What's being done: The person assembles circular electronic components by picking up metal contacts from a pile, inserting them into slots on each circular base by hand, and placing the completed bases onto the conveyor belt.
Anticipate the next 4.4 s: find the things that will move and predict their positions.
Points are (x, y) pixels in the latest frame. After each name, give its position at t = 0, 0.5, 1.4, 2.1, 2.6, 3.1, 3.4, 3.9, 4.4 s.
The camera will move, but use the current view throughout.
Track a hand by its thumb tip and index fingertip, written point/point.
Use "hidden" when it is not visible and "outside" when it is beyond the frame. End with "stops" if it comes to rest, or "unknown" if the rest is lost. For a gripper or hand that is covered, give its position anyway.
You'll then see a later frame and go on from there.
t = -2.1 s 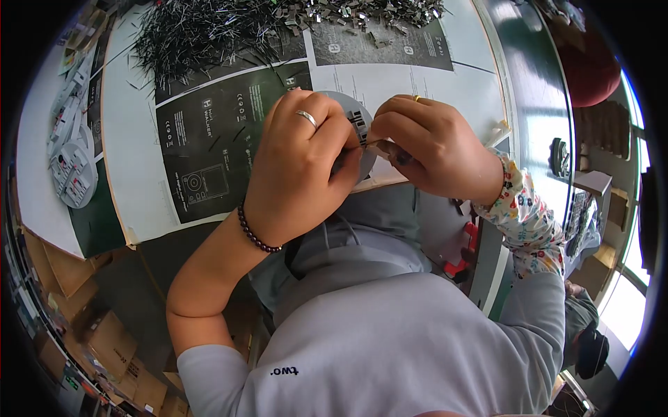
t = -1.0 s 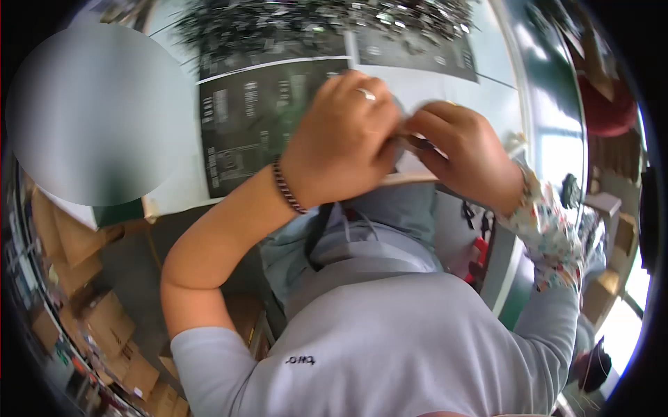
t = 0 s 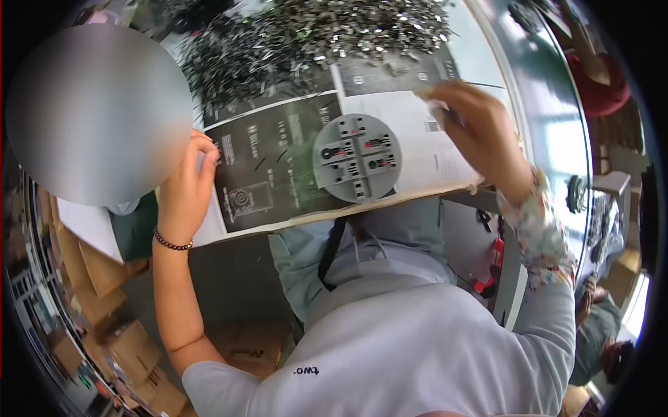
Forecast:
small dark-handled screwdriver: (453, 117) (450, 101) (451, 172) (430, 142) (421, 140) (416, 134) (417, 155) hidden hidden
left hand: (217, 155)/(215, 152) (320, 166)/(327, 149) (364, 161)/(368, 155) (368, 166)/(371, 163) (372, 163)/(374, 161) (381, 165)/(374, 160) (381, 168)/(376, 164) (380, 177)/(379, 170) (381, 175)/(381, 160)
right hand: (440, 115)/(424, 95) (437, 103)/(428, 90) (449, 161)/(438, 147) (422, 153)/(412, 149) (408, 155)/(400, 154) (404, 152)/(394, 149) (410, 158)/(402, 147) (413, 179)/(399, 163) (418, 201)/(401, 167)

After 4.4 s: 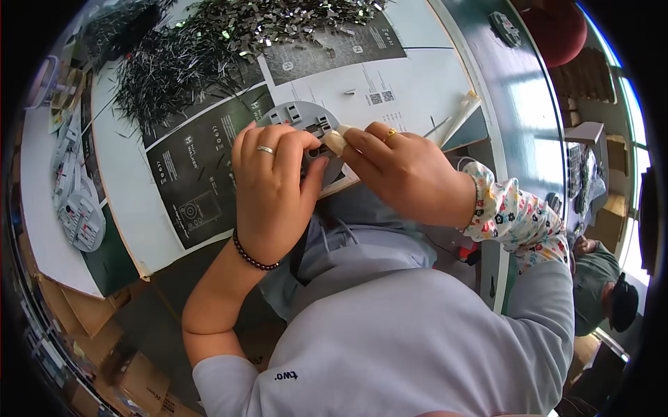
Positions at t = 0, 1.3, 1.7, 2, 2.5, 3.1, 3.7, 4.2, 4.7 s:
round gray plastic base: (303, 141) (304, 143) (301, 139) (278, 146) (558, 194) stops
round gray plastic base: hidden hidden hidden hidden hidden (477, 168) (284, 158) (292, 158) (297, 153)
small dark-handled screwdriver: hidden (344, 141) hidden hidden hidden hidden hidden (365, 142) (370, 150)
left hand: (318, 158)/(312, 141) (328, 186)/(326, 151) (326, 186)/(324, 151) (351, 200)/(333, 159) (408, 151)/(421, 112) (456, 163)/(444, 116) (281, 172)/(254, 137) (309, 149)/(301, 140) (306, 165)/(311, 154)
right hand: (366, 178)/(339, 145) (377, 83)/(388, 122) (358, 122)/(361, 156) (430, 108)/(406, 83) (566, 190)/(561, 202) (494, 136)/(487, 121) (365, 97)/(357, 87) (345, 137)/(333, 118) (356, 188)/(341, 180)

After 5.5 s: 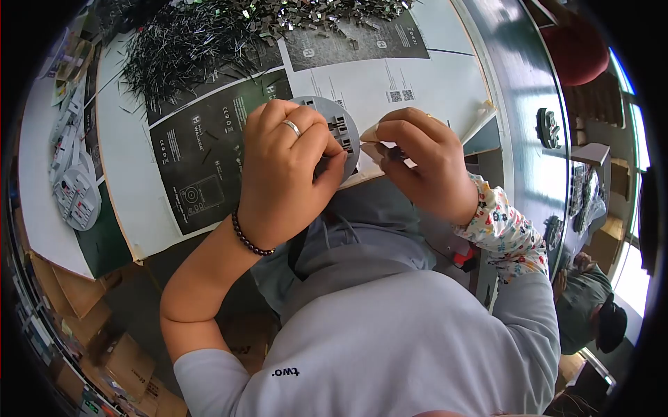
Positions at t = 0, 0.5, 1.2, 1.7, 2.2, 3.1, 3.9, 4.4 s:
small dark-handled screwdriver: (396, 154) (384, 160) hidden hidden hidden (366, 42) (398, 124) (403, 117)
left hand: (334, 155)/(326, 154) (328, 152)/(322, 151) (329, 159)/(326, 150) (327, 158)/(324, 147) (327, 157)/(325, 146) (220, 97)/(221, 91) (286, 125)/(301, 108) (322, 125)/(330, 113)
right hand: (379, 161)/(373, 140) (374, 156)/(363, 140) (379, 180)/(358, 157) (384, 179)/(361, 147) (375, 178)/(355, 146) (361, 43)/(361, 34) (403, 118)/(390, 101) (408, 115)/(396, 99)

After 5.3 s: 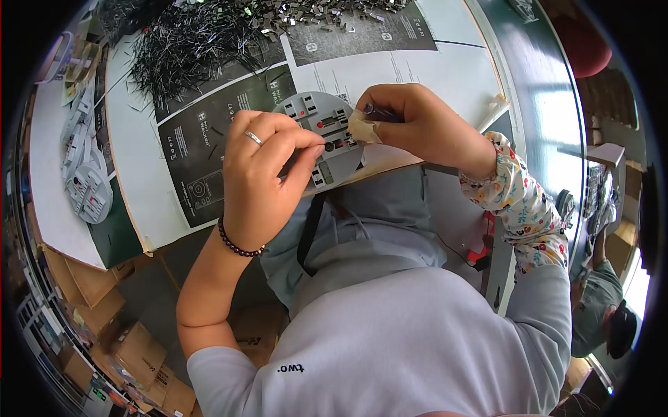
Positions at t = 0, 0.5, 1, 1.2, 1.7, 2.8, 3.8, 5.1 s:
round gray plastic base: (319, 139) (319, 134) (319, 134) (320, 134) (321, 137) (312, 143) (316, 139) (573, 229)
small dark-handled screwdriver: (378, 112) (376, 114) (370, 104) (364, 99) (364, 127) (395, 156) hidden hidden
left hand: (312, 146)/(312, 142) (318, 142)/(319, 140) (328, 139)/(323, 138) (327, 139)/(323, 138) (326, 147)/(322, 145) (332, 192)/(341, 165) (334, 195)/(335, 158) (444, 166)/(463, 152)
right hand: (374, 130)/(360, 123) (374, 131)/(360, 125) (365, 125)/(353, 124) (361, 123)/(355, 124) (357, 135)/(351, 125) (455, 99)/(439, 137) (388, 170)/(387, 187) (553, 273)/(551, 272)

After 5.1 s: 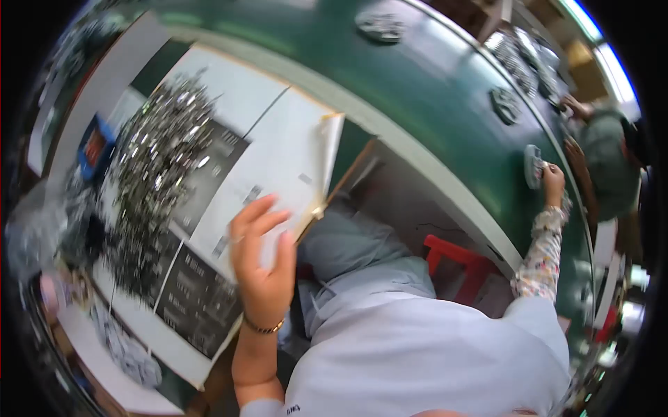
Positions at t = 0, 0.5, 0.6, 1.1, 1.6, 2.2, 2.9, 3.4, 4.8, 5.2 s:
round gray plastic base: (533, 167) (220, 265) (214, 275) (214, 275) (214, 275) (214, 275) (218, 259) (223, 258) (224, 251) (224, 251)
small dark-handled screwdriver: hidden (216, 174) (200, 191) (209, 175) (204, 188) (239, 257) (251, 244) (247, 245) (263, 178) (264, 165)
left hand: (282, 235)/(284, 214) (217, 283)/(184, 258) (216, 292)/(184, 275) (197, 295)/(182, 285) (188, 248)/(182, 242) (205, 276)/(199, 275) (226, 262)/(217, 271) (226, 267)/(218, 272) (165, 260)/(159, 267) (152, 263)/(149, 266)
right hand: (543, 162)/(542, 163) (218, 179)/(202, 177) (202, 186)/(191, 183) (208, 180)/(197, 182) (204, 214)/(194, 206) (236, 261)/(213, 263) (248, 243)/(226, 243) (248, 242)/(226, 247) (264, 181)/(228, 192) (258, 169)/(228, 177)

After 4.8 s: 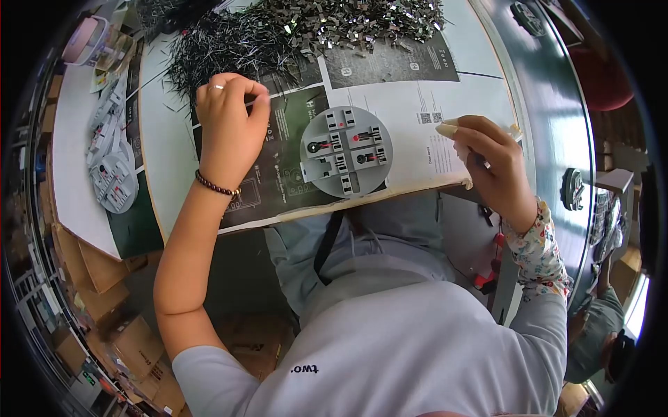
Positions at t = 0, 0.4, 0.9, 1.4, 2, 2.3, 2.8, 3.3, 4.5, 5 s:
small dark-handled screwdriver: (482, 162) (486, 151) (459, 138) (430, 127) (423, 150) (427, 144) (401, 140) (403, 151) hidden (391, 183)
thin metal strip: hidden hidden (266, 94) (310, 121) (366, 161) (368, 154) (368, 160) hidden hidden hidden
left hand: (274, 97)/(259, 97) (258, 86)/(254, 87) (247, 94)/(251, 86) (330, 127)/(334, 120) (346, 163)/(350, 161) (347, 158)/(353, 155) (360, 162)/(358, 161) (360, 165)/(359, 164) (361, 185)/(363, 170) (357, 206)/(380, 182)
right hand: (469, 156)/(445, 131) (470, 141)/(451, 119) (398, 85)/(382, 73) (422, 131)/(412, 117) (429, 146)/(419, 138) (412, 150)/(400, 140) (391, 153)/(376, 151) (393, 158)/(382, 145) (405, 203)/(393, 183) (441, 134)/(432, 169)

